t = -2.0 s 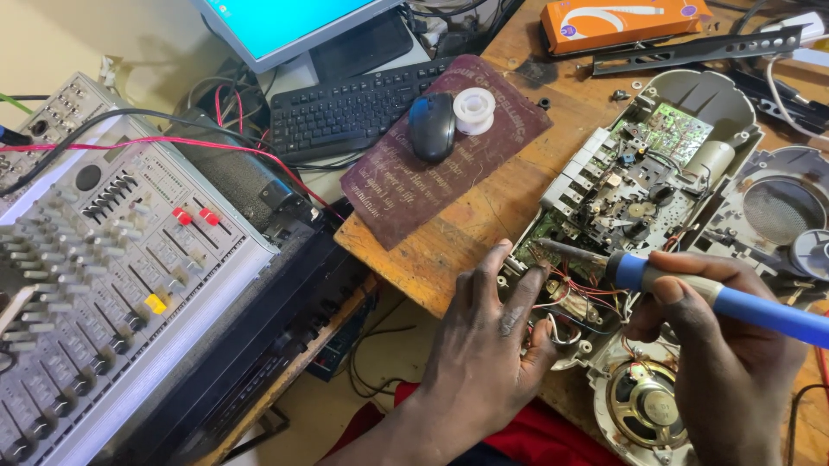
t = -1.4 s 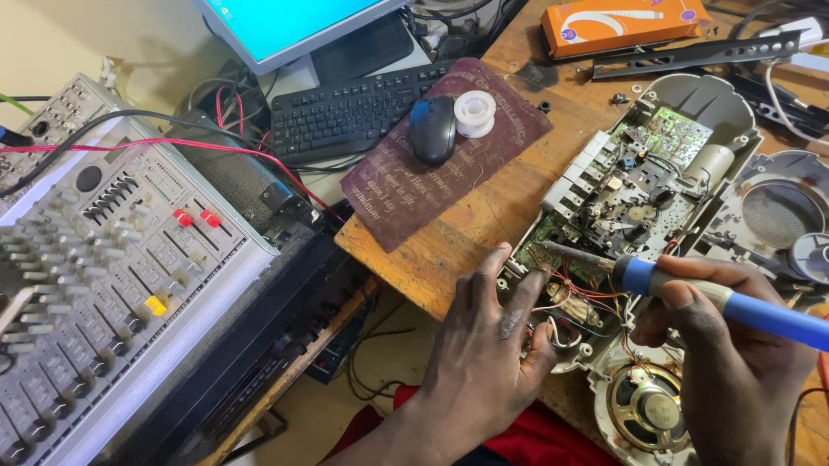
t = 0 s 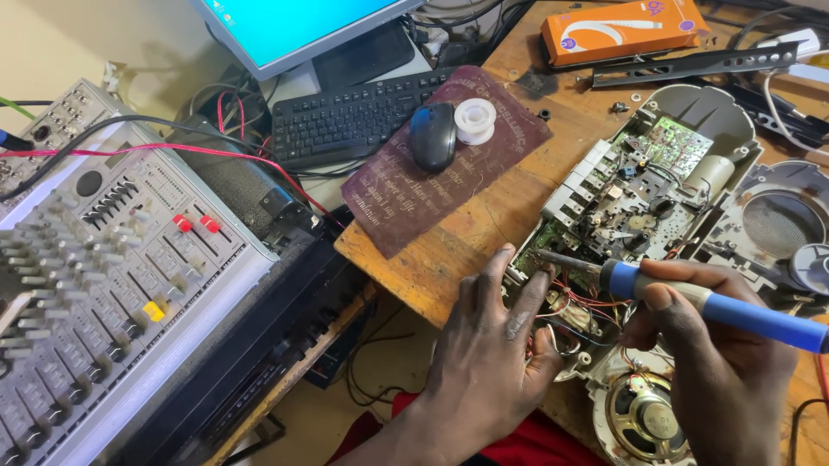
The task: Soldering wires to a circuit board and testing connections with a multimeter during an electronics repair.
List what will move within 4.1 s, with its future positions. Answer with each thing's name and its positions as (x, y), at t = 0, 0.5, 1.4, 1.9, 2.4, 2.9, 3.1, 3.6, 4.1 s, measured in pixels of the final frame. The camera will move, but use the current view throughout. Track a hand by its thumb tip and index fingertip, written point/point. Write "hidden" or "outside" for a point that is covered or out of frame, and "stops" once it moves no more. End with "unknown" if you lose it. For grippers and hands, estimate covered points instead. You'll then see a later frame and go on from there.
blue-handled soldering iron: (668, 290) (668, 289) (669, 286) (679, 279) (672, 273) (672, 270) (672, 268) (684, 267) (697, 270)
right hand: (656, 292)/(653, 270) (653, 289)/(648, 270) (657, 282)/(651, 264) (663, 272)/(660, 256) (653, 260)/(643, 263) (656, 258)/(642, 259) (657, 255)/(644, 254) (671, 252)/(659, 244) (684, 257)/(674, 252)

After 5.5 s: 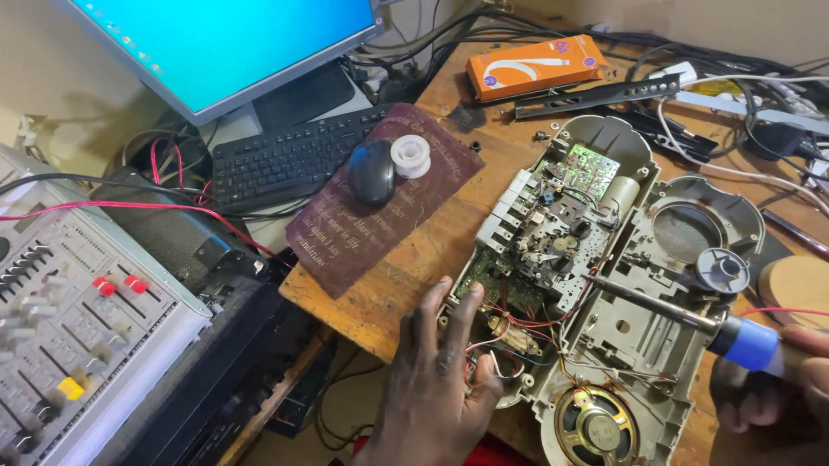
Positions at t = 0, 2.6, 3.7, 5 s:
blue-handled soldering iron: (781, 359) outside (752, 440) (748, 437)
thin red circuit wire: (525, 322) (538, 332) stops
left hand: (488, 361)/(476, 283) (496, 326)/(508, 311) (536, 375)/(534, 366) (539, 305)/(547, 262)
right hand: (818, 367)/(790, 337) outside (674, 453)/(760, 434) (674, 454)/(755, 434)

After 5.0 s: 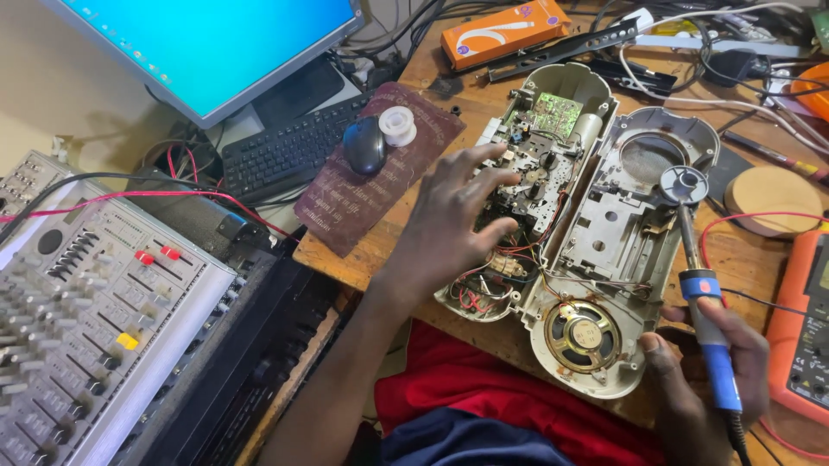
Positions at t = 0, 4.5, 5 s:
thin red circuit wire: (516, 249) (624, 183) (629, 180)
left hand: (512, 223)/(513, 182) (616, 201)/(626, 169) (618, 204)/(641, 165)

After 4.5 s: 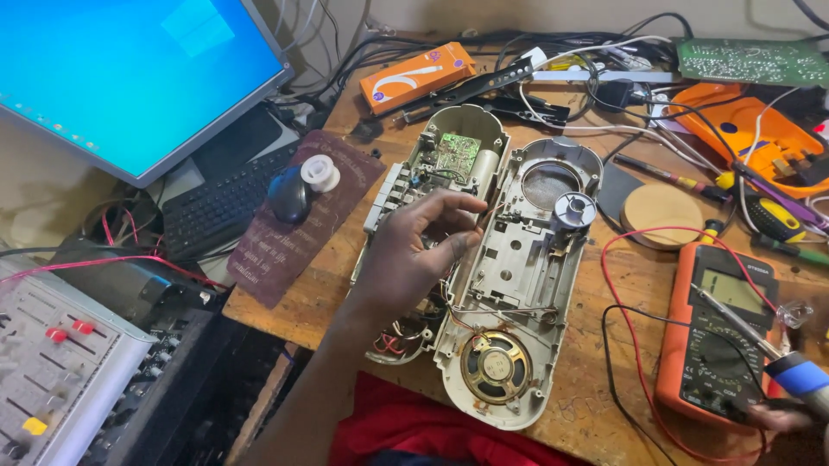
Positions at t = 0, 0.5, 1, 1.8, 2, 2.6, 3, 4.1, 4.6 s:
blue-handled soldering iron: hidden hidden hidden (807, 416) outside outside outside outside outside
thin red circuit wire: (483, 223) (491, 219) (494, 248) (501, 249) (512, 257) hidden hidden hidden hidden
left hand: (478, 240)/(483, 210) (484, 242)/(500, 204) (481, 250)/(492, 243) (488, 262)/(491, 252) (495, 267)/(495, 262) (525, 280)/(543, 245) (521, 316)/(529, 316) (516, 282)/(569, 262) (531, 289)/(567, 257)

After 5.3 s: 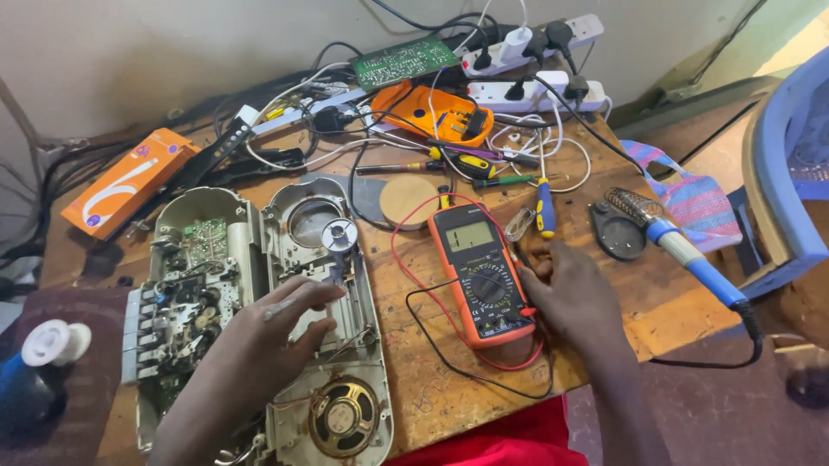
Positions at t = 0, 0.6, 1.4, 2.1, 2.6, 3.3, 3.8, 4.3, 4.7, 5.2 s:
red multimeter probe: (527, 281) (527, 281) (527, 281) (512, 255) (434, 227) (293, 262) (216, 290) (257, 213) (239, 236) (205, 242)
black multimeter probe: (555, 257) (574, 258) (607, 240) (526, 251) (455, 232) (379, 241) (358, 273) (321, 288) (304, 270) (310, 262)
left hand: (335, 320)/(342, 296) (452, 390)/(471, 363) (509, 239)/(519, 218) (478, 269)/(467, 224) (399, 285)/(399, 272) (261, 263)/(272, 255) (187, 295)/(193, 284) (271, 234)/(261, 226) (257, 253)/(251, 238) (221, 248)/(229, 240)
right hand: (516, 267)/(533, 256) (560, 271)/(580, 254) (598, 255)/(613, 242) (508, 254)/(525, 244) (438, 237)/(455, 237) (374, 248)/(375, 229) (336, 273)/(348, 260) (307, 289)/(301, 280) (259, 301)/(290, 266) (268, 288)/(296, 258)

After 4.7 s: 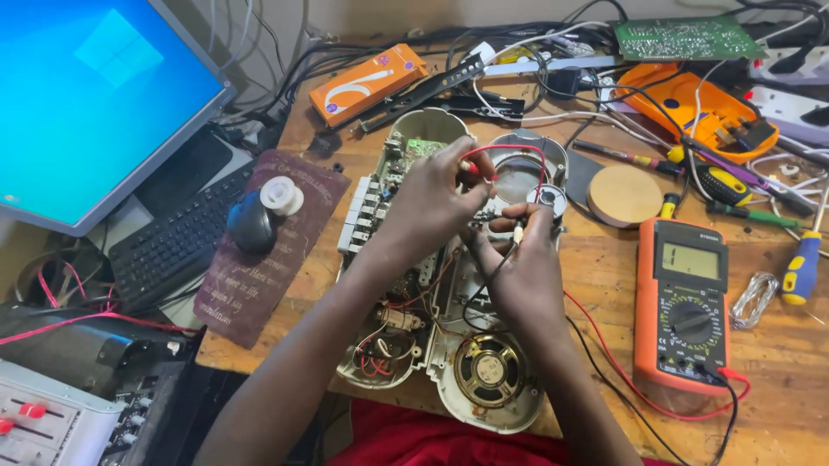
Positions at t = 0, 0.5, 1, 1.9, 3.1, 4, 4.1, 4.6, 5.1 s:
red multimeter probe: (473, 170) (452, 163) (454, 229) (453, 248) (465, 207) (426, 194) (426, 194) (428, 205) (423, 195)
black multimeter probe: (521, 225) (528, 220) (532, 289) (530, 289) (590, 240) (536, 231) (534, 231) (526, 238) (545, 245)
thin red circuit wire: (447, 267) (447, 267) hidden hidden hidden (475, 242) (476, 242) (485, 214) (484, 214)
left hand: (487, 192)/(490, 176) (471, 174)/(478, 170) (504, 262)/(477, 237) (497, 246)/(452, 273) (479, 204)/(475, 203) (453, 187)/(455, 181) (456, 189)/(455, 182) (477, 198)/(457, 177) (474, 204)/(425, 176)
right hand: (467, 236)/(501, 215) (475, 227)/(510, 210) (497, 285)/(518, 285) (496, 287)/(516, 283) (572, 227)/(562, 215) (498, 225)/(505, 200) (497, 226)/(504, 200) (497, 231)/(494, 208) (510, 234)/(514, 208)

